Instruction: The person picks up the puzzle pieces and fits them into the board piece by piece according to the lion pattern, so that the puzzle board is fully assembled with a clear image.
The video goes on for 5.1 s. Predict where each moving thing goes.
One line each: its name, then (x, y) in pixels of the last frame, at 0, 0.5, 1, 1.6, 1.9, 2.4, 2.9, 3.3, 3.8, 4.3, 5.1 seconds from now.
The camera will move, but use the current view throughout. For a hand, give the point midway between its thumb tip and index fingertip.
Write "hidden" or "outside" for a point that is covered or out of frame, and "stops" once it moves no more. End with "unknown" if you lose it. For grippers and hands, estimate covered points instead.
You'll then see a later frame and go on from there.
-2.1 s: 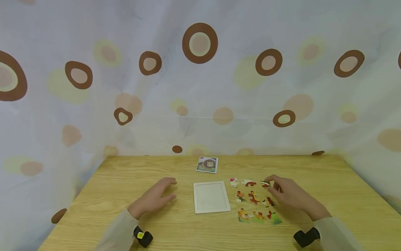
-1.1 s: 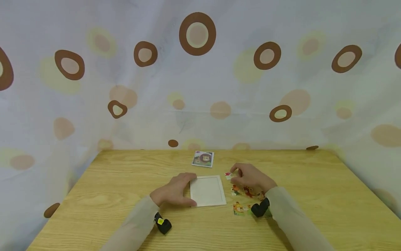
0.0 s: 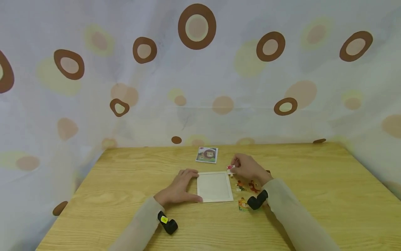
white puzzle piece with pink mark: (231, 170) (216, 175) (206, 179) stops
white puzzle piece with brown mane arc: (249, 173) (249, 173) (249, 173) (249, 173) (249, 173) (249, 173) (249, 173) (249, 173) (249, 173) (248, 172) (241, 170)
right hand: (235, 167) (220, 170) (210, 173) (207, 173) (207, 173) (208, 172) (215, 170) (228, 166) (245, 163) (252, 170) (245, 166)

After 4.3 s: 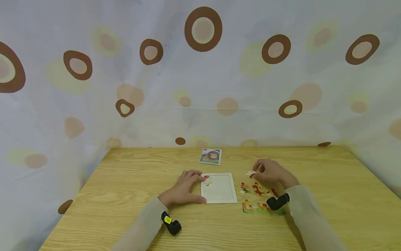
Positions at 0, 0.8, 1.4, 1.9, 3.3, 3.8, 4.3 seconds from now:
white puzzle piece with brown mane arc: (252, 174) (245, 172) (228, 175) (217, 178) stops
right hand: (256, 172) (249, 168) (233, 170) (223, 172) (221, 172) (223, 169) (246, 167)

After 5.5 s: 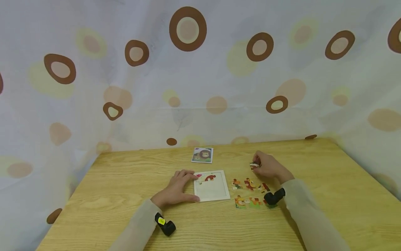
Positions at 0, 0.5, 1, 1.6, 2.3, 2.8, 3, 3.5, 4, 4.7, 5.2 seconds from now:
puzzle piece with dark green corner: (255, 166) (244, 166) (226, 171) (216, 175) (217, 176) (216, 176) (216, 176) (216, 176) (216, 176) (216, 176) hidden
orange, green and white puzzle piece: (236, 184) (236, 184) (236, 184) (236, 184) (236, 184) (236, 184) (236, 184) (235, 183) (232, 180) (222, 177) (215, 180)
right hand: (255, 165) (246, 162) (230, 166) (219, 171) (220, 171) (230, 172) (236, 177) (237, 182) (234, 175) (224, 172) (218, 176)

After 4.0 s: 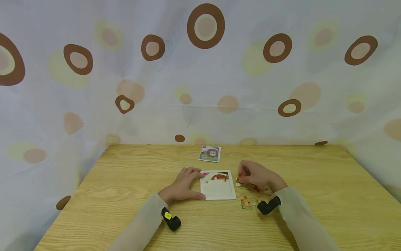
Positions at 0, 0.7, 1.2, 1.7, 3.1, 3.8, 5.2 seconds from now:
orange, green and white puzzle piece: (240, 181) (229, 177) (223, 180) (215, 181) (207, 184) stops
right hand: (242, 175) (232, 173) (226, 176) (219, 174) (214, 180) (214, 180) (247, 174)

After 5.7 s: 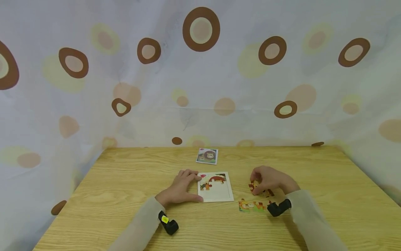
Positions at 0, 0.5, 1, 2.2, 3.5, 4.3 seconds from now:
brown and yellow lion face puzzle piece: (254, 186) (253, 180) (237, 180) (215, 184) stops
right hand: (254, 185) (252, 180) (238, 172) (218, 178) (226, 174) (253, 170)

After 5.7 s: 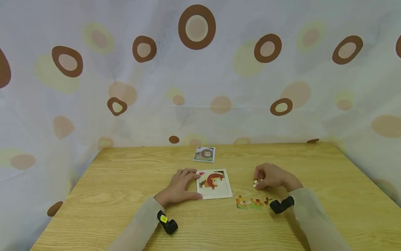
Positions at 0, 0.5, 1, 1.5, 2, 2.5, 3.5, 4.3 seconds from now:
puzzle piece with brown mane stripe: (258, 183) (247, 179) (230, 177) (221, 181) stops
right hand: (258, 181) (248, 174) (233, 172) (223, 178) (223, 178) (223, 178) (230, 185) (243, 201)

